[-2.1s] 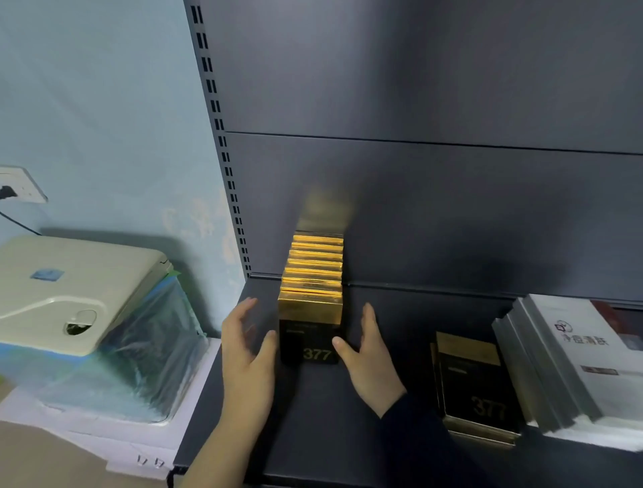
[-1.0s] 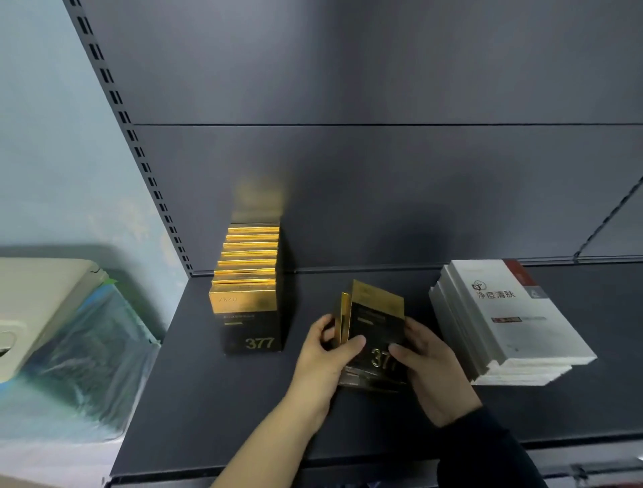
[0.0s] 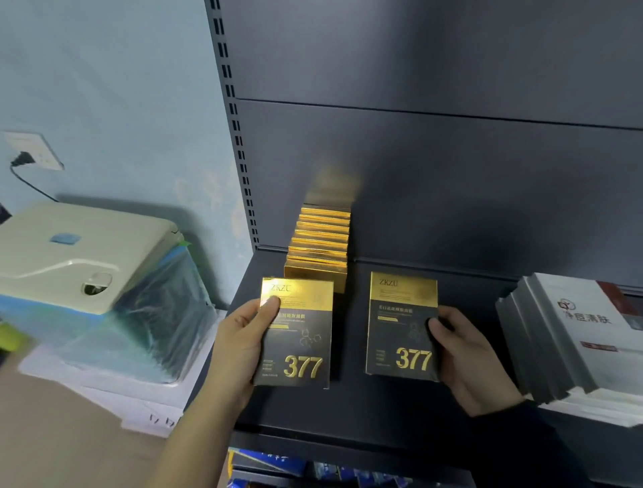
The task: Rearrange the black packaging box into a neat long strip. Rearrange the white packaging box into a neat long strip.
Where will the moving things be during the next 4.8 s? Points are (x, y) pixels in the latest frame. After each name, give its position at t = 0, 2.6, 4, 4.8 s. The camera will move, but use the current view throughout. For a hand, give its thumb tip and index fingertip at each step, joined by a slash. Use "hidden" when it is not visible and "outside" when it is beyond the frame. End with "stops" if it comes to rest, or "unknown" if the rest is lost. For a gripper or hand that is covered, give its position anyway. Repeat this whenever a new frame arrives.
black and gold 377 box: (403, 327) (311, 325) stops
black and gold 377 box: (295, 333) (316, 281) stops
white box with red corner: (595, 332) (595, 332) outside outside
white box with red corner: (559, 337) (559, 337) (577, 334) (594, 307)
left hand: (276, 300)/(290, 308) (263, 240)/(268, 214) (572, 352)/(593, 330) (619, 322)/(612, 295)
right hand: (428, 320)/(418, 312) (426, 269)/(415, 255) outside outside

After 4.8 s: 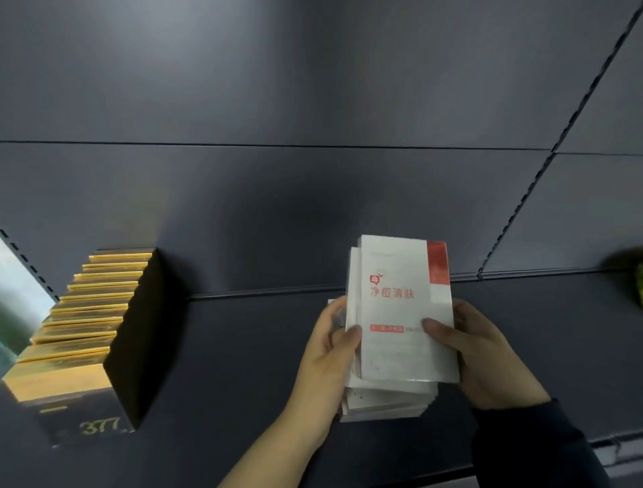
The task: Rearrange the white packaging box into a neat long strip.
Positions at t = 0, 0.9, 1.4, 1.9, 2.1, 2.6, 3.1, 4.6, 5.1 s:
white box with red corner: (406, 308) (261, 296) (235, 283) (234, 281) (228, 239) stops
white box with red corner: (355, 317) (212, 271) (229, 236) (231, 231) stops
pair of white boxes with red corners: (387, 399) (387, 399) (387, 399) (387, 399) (387, 399) (379, 351) (398, 356) (230, 309) (222, 298)
left hand: (364, 330)/(364, 303) (192, 281)/(203, 269) (206, 291)/(211, 276) (213, 297)/(184, 284) (223, 295)/(195, 274) (360, 366)/(359, 344) (348, 364)/(355, 341) (194, 308)/(206, 289) (196, 296)/(214, 289)
right hand: (425, 321)/(419, 302) (283, 297)/(277, 289) (253, 285)/(259, 262) (255, 280)/(286, 265) (252, 277)/(287, 255) (384, 356)/(398, 356) (416, 347)/(416, 346) (266, 308)/(263, 295) (244, 308)/(249, 283)

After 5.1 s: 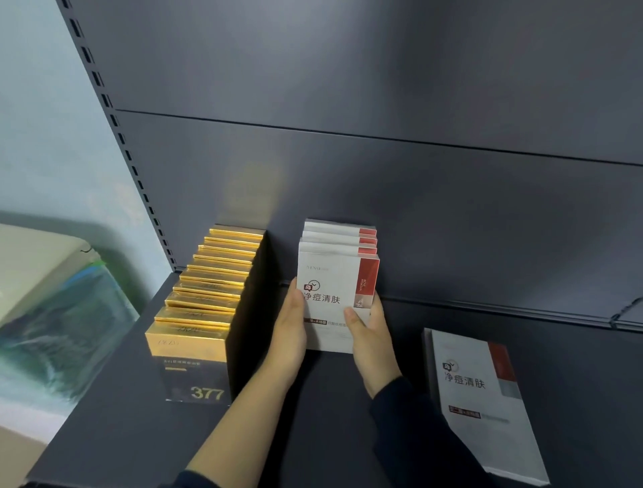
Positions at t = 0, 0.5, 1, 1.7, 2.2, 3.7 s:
pair of white boxes with red corners: (337, 299) (353, 302) stops
pair of white boxes with red corners: (483, 402) (483, 402) (537, 418) (509, 408) (404, 399) (345, 332)
left hand: (303, 288)/(318, 283) (343, 333)/(302, 286) (462, 423)/(479, 395) (447, 400)/(454, 375) (359, 369)/(350, 339) (308, 331)/(315, 313)
right hand: (345, 309)/(352, 283) (399, 323)/(436, 289) (514, 419)/(516, 425) (484, 390)/(495, 393) (415, 382)/(417, 336) (328, 331)/(354, 291)

